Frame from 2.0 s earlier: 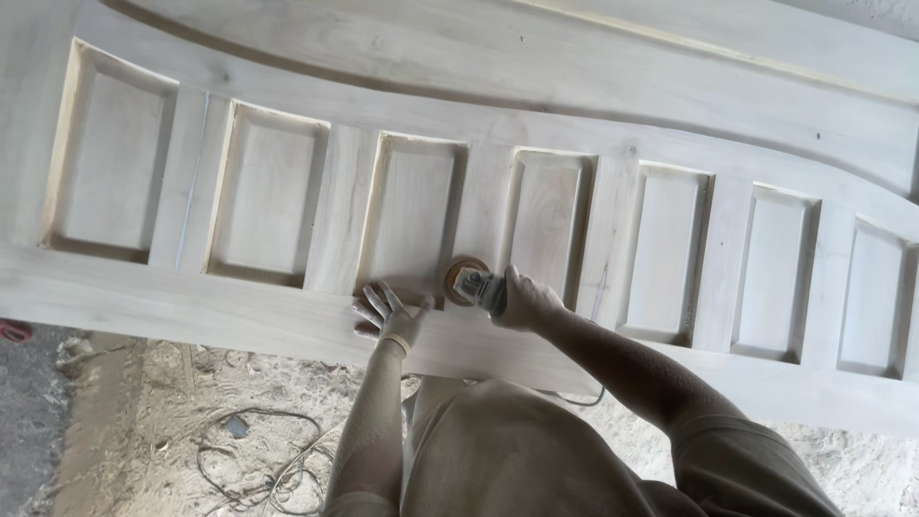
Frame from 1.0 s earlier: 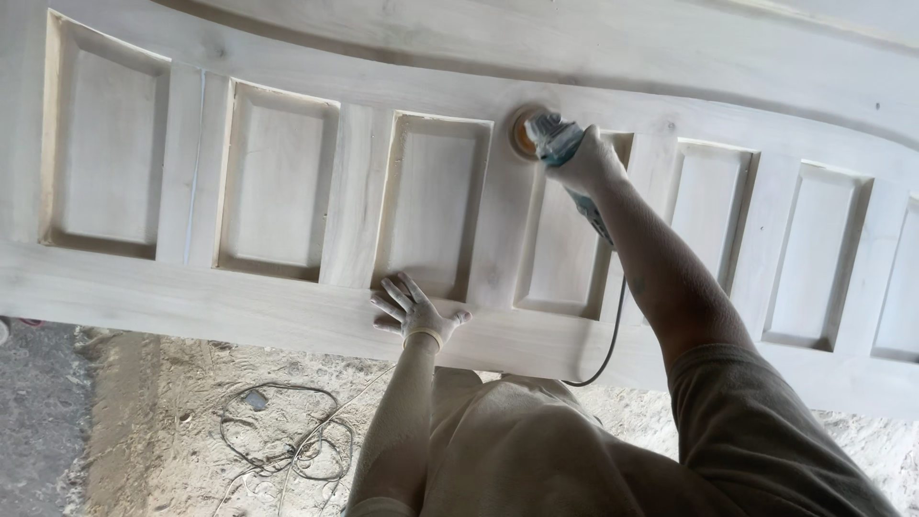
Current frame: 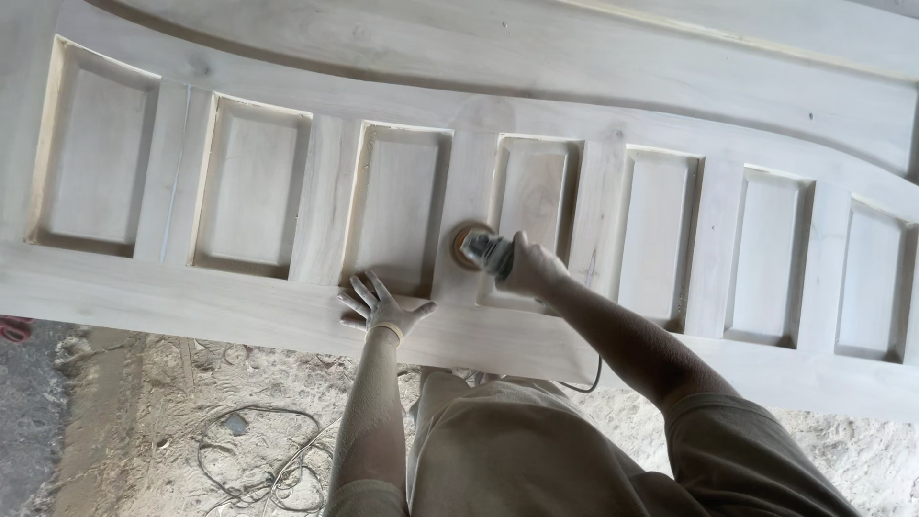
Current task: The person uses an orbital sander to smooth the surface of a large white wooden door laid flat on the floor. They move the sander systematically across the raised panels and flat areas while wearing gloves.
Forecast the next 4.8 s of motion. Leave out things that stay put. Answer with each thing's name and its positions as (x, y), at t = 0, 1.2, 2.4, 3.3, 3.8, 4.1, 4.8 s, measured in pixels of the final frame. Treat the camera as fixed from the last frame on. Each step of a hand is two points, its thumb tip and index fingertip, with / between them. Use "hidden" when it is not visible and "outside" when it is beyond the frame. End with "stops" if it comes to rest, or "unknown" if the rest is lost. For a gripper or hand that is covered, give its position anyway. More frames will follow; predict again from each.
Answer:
teal handheld power sander with orange disc: (494, 254) (486, 219) (535, 234) (550, 177) (546, 202) (526, 261) (561, 335)
left hand: (434, 306)/(365, 272) (412, 281)/(350, 265) (451, 320)/(429, 301) (438, 279)/(383, 219) (421, 253)/(366, 192) (402, 238)/(352, 184) (500, 376)/(483, 331)
right hand: (503, 282)/(521, 250) (489, 249)/(513, 210) (528, 266)/(563, 237) (546, 209)/(575, 175) (543, 231)/(571, 202) (529, 286)/(552, 257) (557, 372)/(582, 327)

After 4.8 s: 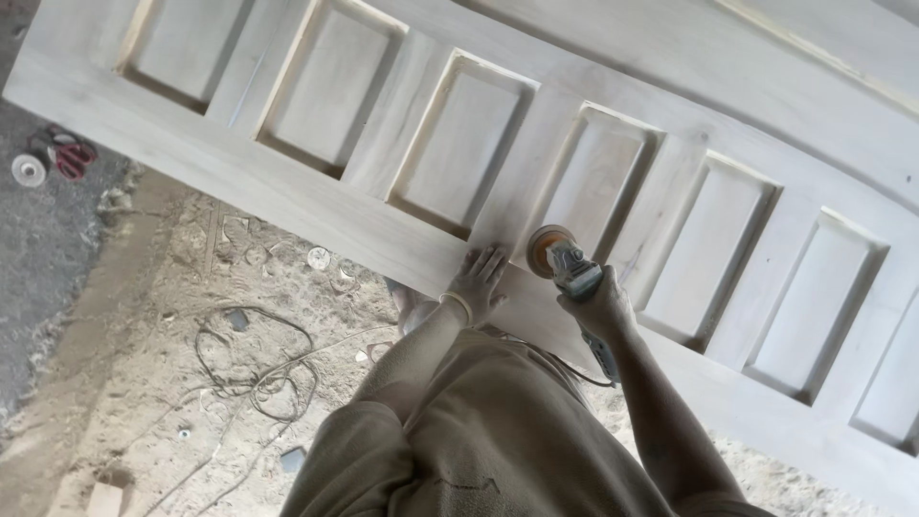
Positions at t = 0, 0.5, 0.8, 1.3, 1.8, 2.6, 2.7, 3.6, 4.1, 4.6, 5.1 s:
teal handheld power sander with orange disc: (574, 271) (518, 229) (504, 224) (544, 153) (504, 219) (515, 195) (526, 176) (565, 156) (527, 199) (544, 146) (519, 129)
left hand: (507, 296)/(506, 254) (421, 211)/(397, 173) (433, 184)/(406, 156) (434, 189)/(409, 159) (429, 177)/(404, 148) (436, 182)/(409, 154) (437, 187)/(409, 158) (434, 168)/(406, 138) (442, 166)/(407, 135) (443, 163)/(409, 133) (442, 177)/(405, 151)
right hand: (561, 299)/(595, 272) (507, 257)/(537, 233) (498, 250)/(523, 224) (535, 177)/(571, 151) (505, 239)/(534, 209) (514, 223)/(542, 198) (521, 200)/(553, 178) (553, 183)/(585, 167) (527, 225)/(555, 196) (531, 170)/(568, 148) (507, 153)/(546, 132)

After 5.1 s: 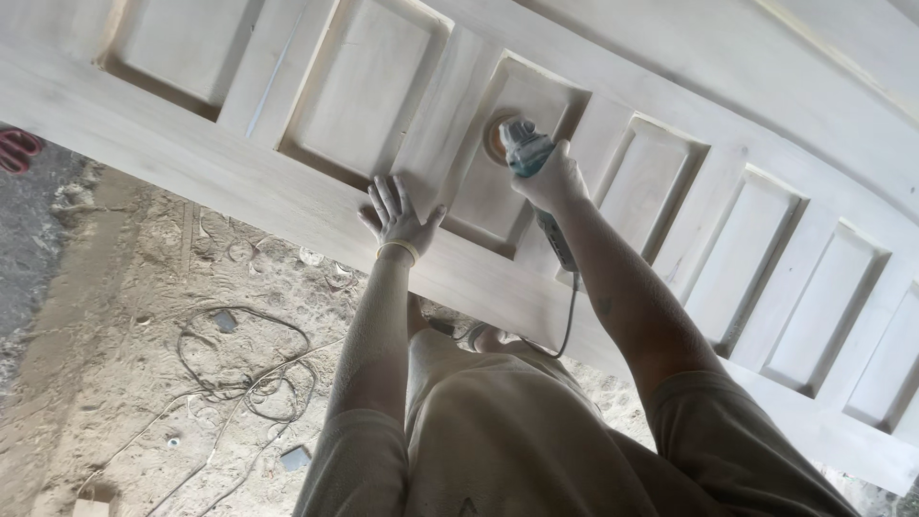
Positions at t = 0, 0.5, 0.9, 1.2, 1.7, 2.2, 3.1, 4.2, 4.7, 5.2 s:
teal handheld power sander with orange disc: (528, 152) (526, 186) (516, 222) (522, 191) (515, 196) (526, 208) (577, 138) (580, 119) (552, 235) (573, 235)
left hand: (442, 207)/(396, 177) (440, 199)/(388, 170) (436, 195)/(385, 168) (429, 194)/(380, 170) (423, 222)/(365, 193) (460, 197)/(413, 174) (463, 211)/(407, 182) (471, 207)/(408, 174) (465, 202)/(423, 171) (496, 247)/(495, 206)
right hand: (518, 181)/(557, 154) (522, 217)/(553, 186) (519, 251)/(543, 218) (519, 218)/(551, 189) (513, 227)/(542, 195) (525, 239)/(551, 205) (565, 164)/(601, 145) (567, 149)/(605, 123) (551, 266)/(575, 234) (561, 262)/(590, 234)

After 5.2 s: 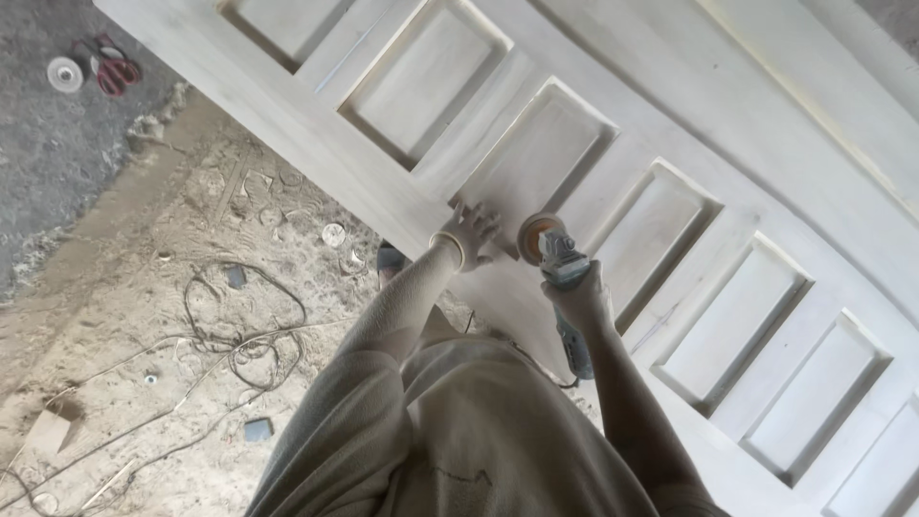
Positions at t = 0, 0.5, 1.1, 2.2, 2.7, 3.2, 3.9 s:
teal handheld power sander with orange disc: (564, 263) (487, 253) (525, 150) (481, 254) (556, 158) (481, 251) (590, 135)
left hand: (494, 260)/(502, 223) (396, 166)/(392, 118) (401, 178)/(375, 113) (425, 192)/(378, 132) (424, 201)/(380, 135) (424, 198)/(380, 132) (430, 204)/(390, 140)
right hand: (546, 284)/(582, 267) (483, 271)/(510, 247) (512, 176)/(549, 158) (485, 280)/(507, 251) (539, 179)/(583, 167) (485, 278)/(507, 245) (568, 157)/(614, 150)

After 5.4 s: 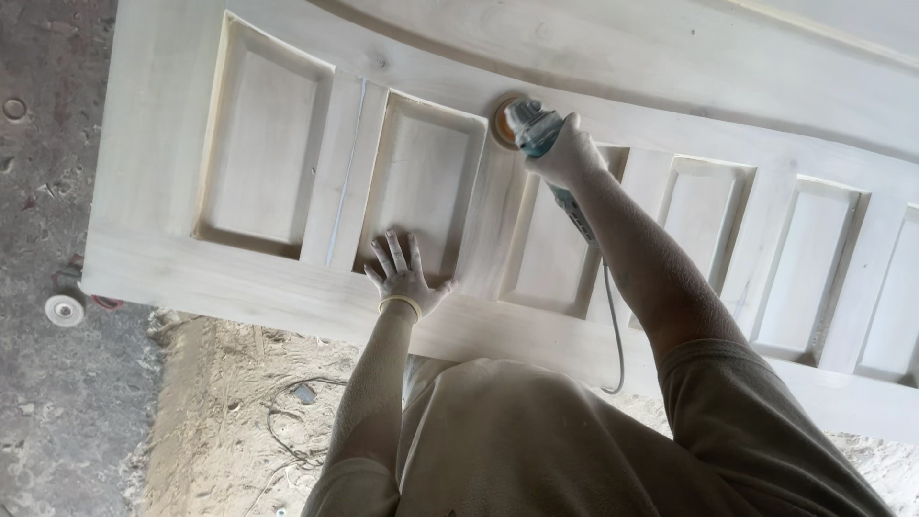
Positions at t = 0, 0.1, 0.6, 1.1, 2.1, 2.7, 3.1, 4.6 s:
teal handheld power sander with orange disc: (537, 132) (524, 157) (493, 305) (535, 157) (514, 293) (477, 255) (501, 172) (473, 240)
left hand: (456, 282)/(410, 234) (449, 272)/(408, 233) (429, 251)/(412, 228) (469, 289)/(418, 231) (422, 272)/(423, 262) (403, 260)/(373, 224) (401, 266)/(375, 228) (404, 247)/(369, 222)
right hand: (530, 165)/(567, 132) (520, 193)/(552, 152) (514, 328)/(521, 290) (531, 190)/(564, 150) (516, 329)/(533, 288) (487, 287)/(507, 249) (497, 202)/(531, 163) (482, 273)/(502, 239)

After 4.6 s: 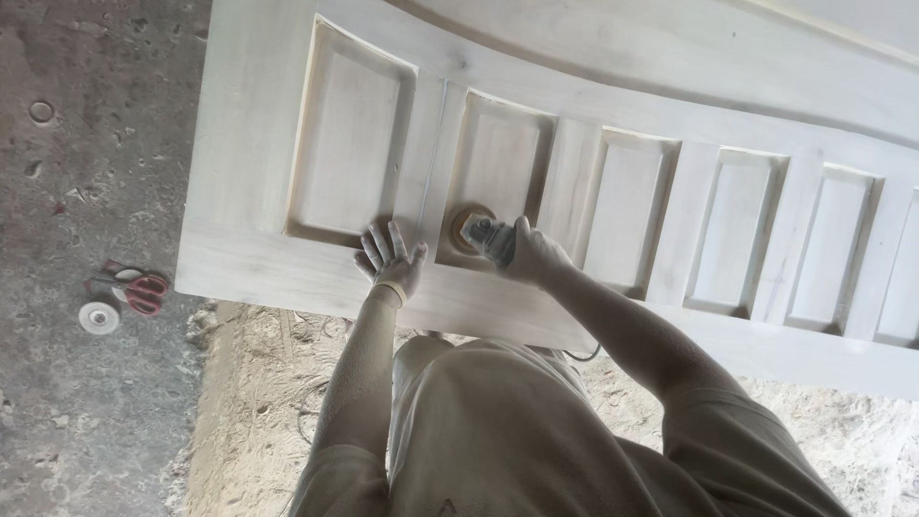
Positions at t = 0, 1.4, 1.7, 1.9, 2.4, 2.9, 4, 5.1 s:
teal handheld power sander with orange disc: (492, 238) (516, 190) (500, 246) (509, 236) (529, 177) (514, 232) (507, 179) (526, 189)
left hand: (424, 247)/(389, 224) (406, 249)/(366, 224) (416, 234)/(361, 223) (451, 254)/(372, 224) (443, 244)/(376, 216) (449, 244)/(375, 214) (454, 255)/(385, 218) (450, 253)/(373, 217)
right hand: (502, 270)/(520, 237) (518, 224)/(543, 191) (510, 275)/(527, 244) (515, 259)/(537, 228) (527, 212)/(555, 182) (523, 262)/(542, 229) (511, 213)/(537, 171) (524, 221)/(552, 191)

